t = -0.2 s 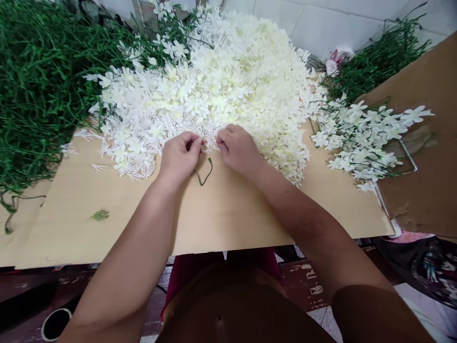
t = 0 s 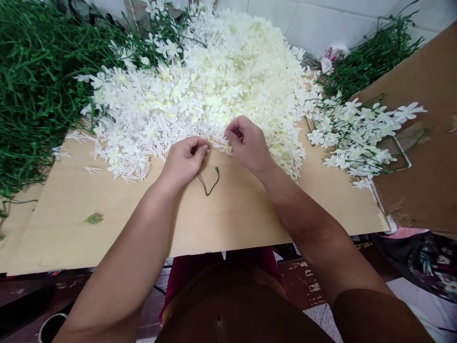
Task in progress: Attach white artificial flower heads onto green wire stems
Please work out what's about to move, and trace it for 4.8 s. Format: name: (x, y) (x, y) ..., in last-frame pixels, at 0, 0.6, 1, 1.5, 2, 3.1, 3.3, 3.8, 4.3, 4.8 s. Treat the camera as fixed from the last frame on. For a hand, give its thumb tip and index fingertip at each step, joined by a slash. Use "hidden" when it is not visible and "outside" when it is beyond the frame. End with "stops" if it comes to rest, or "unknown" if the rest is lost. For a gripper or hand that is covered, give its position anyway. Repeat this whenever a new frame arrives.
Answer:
white flower head: hidden hidden hidden (232, 147) (221, 148) (216, 146) stops
white plastic stamen: (226, 139) (218, 149) hidden hidden hidden hidden hidden hidden hidden hidden
left hand: (205, 147)/(209, 150) (220, 151)/(218, 161) (214, 153)/(220, 156) (214, 155)/(220, 155) (227, 146)/(219, 144) (216, 147)/(212, 150) (218, 149)/(212, 149) (220, 151)/(214, 151) (223, 147)/(215, 147) (217, 146)/(211, 147)
right hand: (226, 134)/(227, 136) (207, 150)/(216, 145) (240, 137)/(243, 139) (235, 146)/(230, 149) (218, 140)/(225, 143) (219, 145)/(221, 147) (218, 146)/(222, 147) (215, 145)/(221, 150) (216, 141)/(223, 144) (220, 145)/(222, 150)

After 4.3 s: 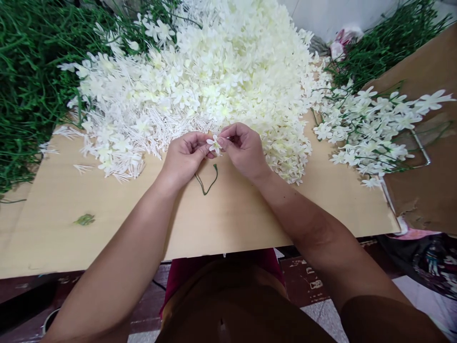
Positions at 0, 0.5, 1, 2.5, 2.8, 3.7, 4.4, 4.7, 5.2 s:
forked green wire stem: (206, 191) (205, 191) (205, 191) (205, 193) (205, 192) (205, 192) (202, 184) (203, 177) (197, 164)
left hand: (221, 143)/(212, 142) (215, 142)/(208, 143) (215, 144)/(206, 144) (211, 147)/(207, 149) (208, 149)/(209, 150) (203, 146)/(201, 147) (200, 171)/(199, 172) (205, 161)/(206, 163) (204, 153)/(202, 151)
right hand: (213, 136)/(221, 139) (217, 141)/(220, 146) (213, 143)/(216, 150) (213, 142)/(215, 144) (215, 142)/(216, 144) (205, 145)/(214, 143) (204, 152)/(211, 151) (205, 154)/(216, 152) (205, 151)/(218, 151)

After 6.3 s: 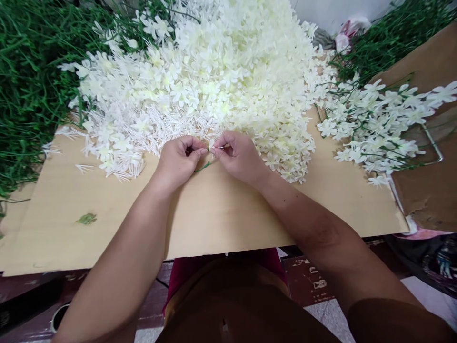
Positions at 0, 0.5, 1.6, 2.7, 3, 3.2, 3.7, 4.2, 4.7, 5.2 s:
forked green wire stem: (203, 166) (201, 163) (202, 165) (203, 166) (203, 165) (206, 166) (221, 132) (218, 165) (196, 166) (205, 187)
white flower head: (212, 150) (204, 147) (213, 146) (211, 150) (209, 151) (210, 153) (242, 131) (247, 166) (219, 180) (233, 193)
white plastic stamen: (220, 148) (212, 149) (220, 142) hidden hidden hidden hidden (253, 165) (224, 181) (237, 191)
white plastic stamen: hidden hidden hidden hidden hidden hidden hidden hidden (245, 157) (250, 132)
left hand: (205, 153)/(204, 153) (203, 153)/(199, 153) (219, 143)/(201, 157) (221, 149)/(202, 162) (219, 151)/(198, 163) (219, 151)/(204, 163) (219, 147)/(217, 135) (223, 159)/(215, 160) (203, 151)/(196, 160) (212, 154)/(204, 165)
right hand: (211, 149)/(217, 152) (204, 151)/(210, 152) (207, 150)/(215, 145) (207, 156)/(216, 151) (208, 156)/(215, 152) (207, 157)/(215, 151) (235, 128)/(245, 128) (257, 178)/(251, 165) (257, 165)/(254, 165) (248, 137)/(248, 131)

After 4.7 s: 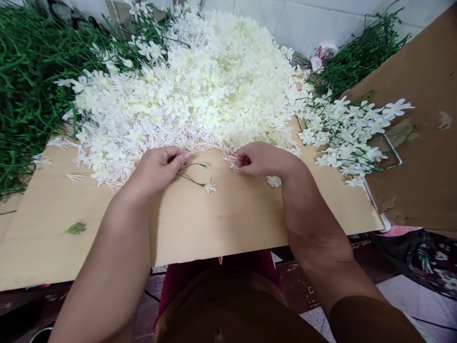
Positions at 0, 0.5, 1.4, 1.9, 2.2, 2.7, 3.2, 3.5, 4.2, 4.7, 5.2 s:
forked green wire stem: (188, 174) (195, 194) stops
white flower head: (209, 187) (221, 199) stops
white flower head: hidden hidden hidden hidden (230, 134) (217, 142) (202, 152) (199, 152) (198, 149) (201, 149) (202, 151)
white plastic stamen: (214, 188) (225, 197) stops
white plastic stamen: (234, 165) (238, 142) (206, 152) hidden hidden hidden hidden (207, 146) (209, 146) hidden hidden
left hand: (194, 160)/(188, 168) (203, 162)/(195, 173) (207, 155)/(203, 159) (201, 153)/(200, 157) (197, 149)/(199, 153) (200, 142)/(201, 148) (200, 151)/(200, 144) (198, 149)/(194, 147) (191, 147)/(190, 145) (196, 150)/(196, 150) (197, 150)/(197, 150)
right hand: (246, 172)/(243, 172) (236, 146)/(236, 140) (208, 154)/(211, 157) (222, 131)/(216, 137) (219, 126)/(217, 133) (213, 133)/(209, 143) (204, 153)/(203, 159) (201, 149)/(203, 149) (203, 148)/(206, 149) (202, 149)/(205, 152) (203, 149)/(208, 153)

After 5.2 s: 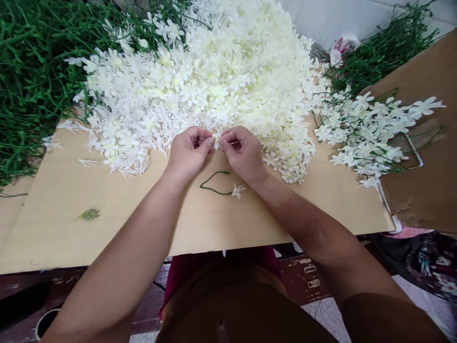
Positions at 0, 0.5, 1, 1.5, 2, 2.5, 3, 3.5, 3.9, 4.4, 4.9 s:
forked green wire stem: (209, 186) (209, 186) (209, 186) (209, 186) (208, 186) (210, 167) (211, 165) (211, 167) (211, 170) (210, 173) (213, 168)
white flower head: (237, 191) (237, 191) (237, 191) (237, 191) (237, 191) (227, 169) (232, 166) (230, 163) (228, 165) (226, 168) (229, 165)
white flower head: (217, 141) (219, 139) (220, 138) (220, 144) (221, 156) (231, 146) (230, 143) (225, 143) (223, 149) (221, 151) (226, 146)
white plastic stamen: (241, 189) (241, 189) (241, 189) (241, 189) (241, 189) (239, 176) (237, 164) (235, 160) (233, 162) (229, 164) hidden
white plastic stamen: hidden hidden (228, 138) (226, 140) (229, 152) (232, 149) (234, 147) (236, 145) (233, 148) (230, 149) (234, 144)
left hand: (212, 141)/(212, 140) (215, 137)/(216, 136) (223, 140)/(216, 140) (230, 147)/(217, 151) (222, 172)/(212, 169) (216, 152)/(216, 150) (217, 146)/(215, 148) (219, 148)/(215, 151) (219, 149)/(213, 151) (218, 154)/(213, 155) (222, 146)/(217, 155)
right hand: (219, 139)/(223, 144) (216, 137)/(227, 139) (214, 137)/(227, 141) (214, 148)/(223, 137) (217, 158)/(226, 152) (230, 145)/(233, 144) (231, 142)/(235, 141) (222, 148)/(232, 146) (214, 152)/(229, 151) (215, 154)/(228, 152) (224, 152)/(227, 145)

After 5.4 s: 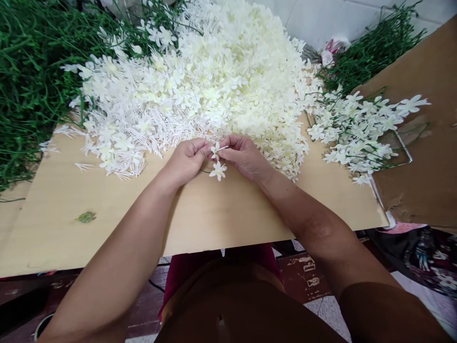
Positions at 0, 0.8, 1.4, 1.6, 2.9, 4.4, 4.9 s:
right hand: (212, 154)/(220, 152) (210, 160)/(219, 154) (210, 155)/(222, 151) (208, 155)/(221, 152) (212, 152)/(222, 148) (207, 121)/(203, 131) (68, 77)/(74, 71)

